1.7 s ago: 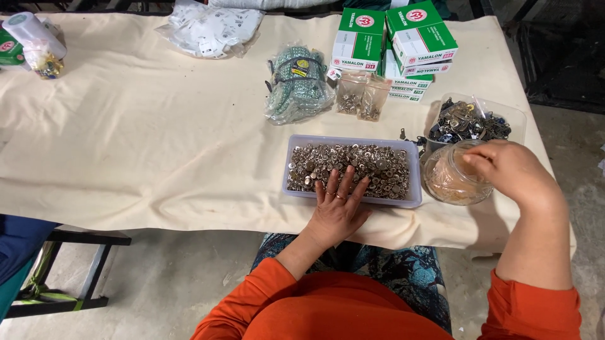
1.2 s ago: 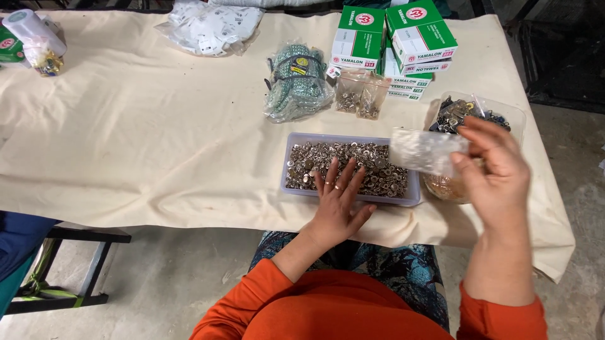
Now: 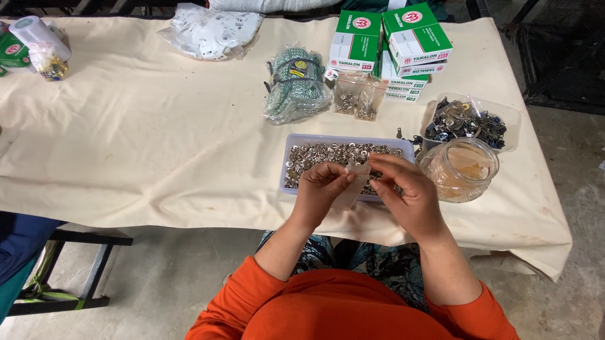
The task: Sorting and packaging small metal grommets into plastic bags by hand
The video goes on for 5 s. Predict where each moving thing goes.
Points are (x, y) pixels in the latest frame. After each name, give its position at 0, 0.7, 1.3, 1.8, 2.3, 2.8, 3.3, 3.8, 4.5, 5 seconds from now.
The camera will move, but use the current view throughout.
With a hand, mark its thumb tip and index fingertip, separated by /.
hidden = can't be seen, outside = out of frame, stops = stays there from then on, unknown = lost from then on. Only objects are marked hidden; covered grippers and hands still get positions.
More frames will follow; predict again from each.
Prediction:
small clear plastic bag: (351, 186) (354, 183) (355, 187) (346, 181) (327, 165) (329, 166) (333, 168) (337, 169) (324, 163) (324, 163)
left hand: (359, 176)/(355, 174) (355, 182)/(354, 178) (361, 197)/(357, 160) (354, 193)/(351, 165) (340, 171)/(329, 147) (343, 176)/(331, 148) (347, 179)/(335, 151) (353, 181)/(340, 154) (339, 171)/(326, 145) (339, 171)/(326, 145)
right hand: (372, 179)/(367, 161) (359, 191)/(358, 185) (365, 195)/(352, 179) (379, 177)/(371, 171) (364, 175)/(363, 169) (369, 167)/(364, 158) (370, 159)/(361, 152) (355, 163)/(344, 149) (351, 178)/(349, 172) (363, 165)/(364, 168)

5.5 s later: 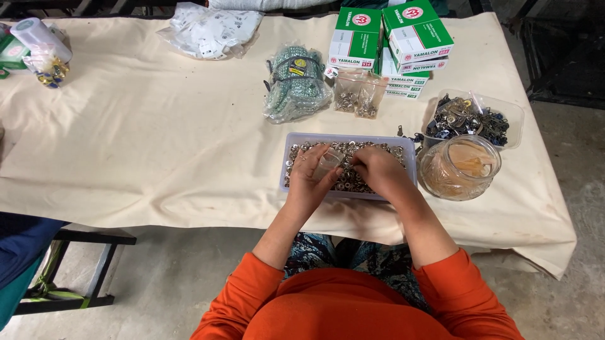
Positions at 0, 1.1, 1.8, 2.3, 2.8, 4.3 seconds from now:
right hand: (355, 168)/(353, 164) (353, 156)/(348, 149) (368, 155)/(363, 146) (366, 153)/(360, 151) (364, 153)/(362, 147) (371, 157)/(367, 150)

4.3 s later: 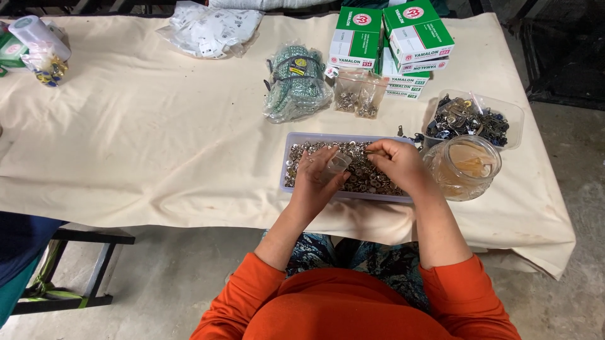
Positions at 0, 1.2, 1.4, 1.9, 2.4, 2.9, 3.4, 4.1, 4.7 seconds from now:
small metal grommet: hidden (372, 144) (369, 145) (351, 153) hidden hidden hidden hidden hidden
small metal grommet: hidden hidden hidden hidden hidden hidden (371, 147) (349, 152) (347, 155)
right hand: (372, 157)/(368, 150) (375, 149)/(373, 142) (374, 151)/(372, 143) (359, 156)/(355, 150) (361, 169)/(357, 149) (369, 159)/(365, 154) (376, 152)/(373, 145) (357, 156)/(355, 150) (355, 160)/(351, 156)

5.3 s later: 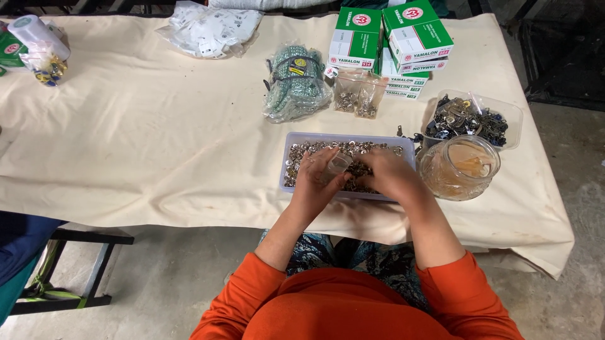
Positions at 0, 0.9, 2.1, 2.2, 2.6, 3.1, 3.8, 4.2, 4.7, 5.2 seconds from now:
small metal grommet: hidden hidden hidden hidden hidden (368, 153) (347, 156) (348, 154) hidden hidden
right hand: (361, 179)/(356, 159) (373, 152)/(371, 144) (349, 159)/(343, 149) (357, 153)/(351, 147) (365, 174)/(362, 168) (374, 156)/(368, 148) (351, 160)/(350, 151) (346, 164)/(350, 152) (345, 158)/(347, 156) (347, 160)/(338, 157)

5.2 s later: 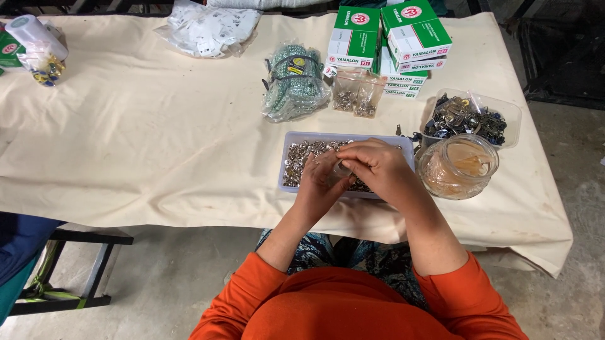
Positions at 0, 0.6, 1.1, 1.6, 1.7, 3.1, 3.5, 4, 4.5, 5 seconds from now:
right hand: (346, 160)/(338, 157) (359, 171)/(355, 164) (373, 148)/(368, 146) (356, 159)/(352, 148) (364, 166)/(360, 153) (372, 152)/(367, 142) (357, 157)/(350, 152) (360, 165)/(357, 159) (370, 146)/(366, 140) (356, 154)/(350, 148)

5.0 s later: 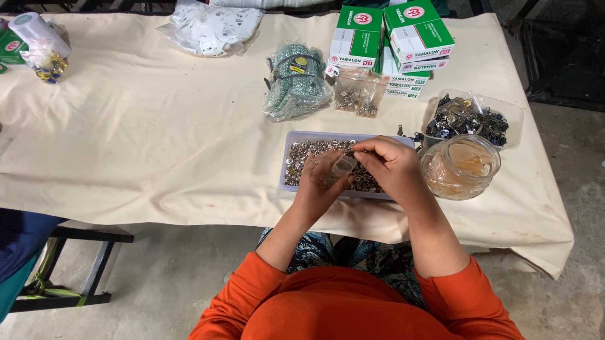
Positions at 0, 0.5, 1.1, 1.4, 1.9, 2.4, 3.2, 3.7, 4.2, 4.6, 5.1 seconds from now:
left hand: (354, 180)/(342, 152) (354, 180)/(341, 153) (353, 180)/(342, 153) (355, 180)/(343, 153) (355, 181)/(343, 153) (355, 181)/(342, 154) (355, 180)/(343, 153) (355, 181)/(343, 153) (352, 180)/(343, 152) (347, 176)/(341, 147) (351, 181)/(350, 171)
right hand: (358, 153)/(352, 147) (358, 151)/(351, 145) (364, 159)/(360, 156) (361, 155)/(358, 149) (353, 156)/(344, 150) (360, 173)/(356, 161) (351, 160)/(355, 155) (349, 161)/(356, 160) (345, 178)/(346, 168) (363, 156)/(357, 156) (352, 165)/(349, 159)

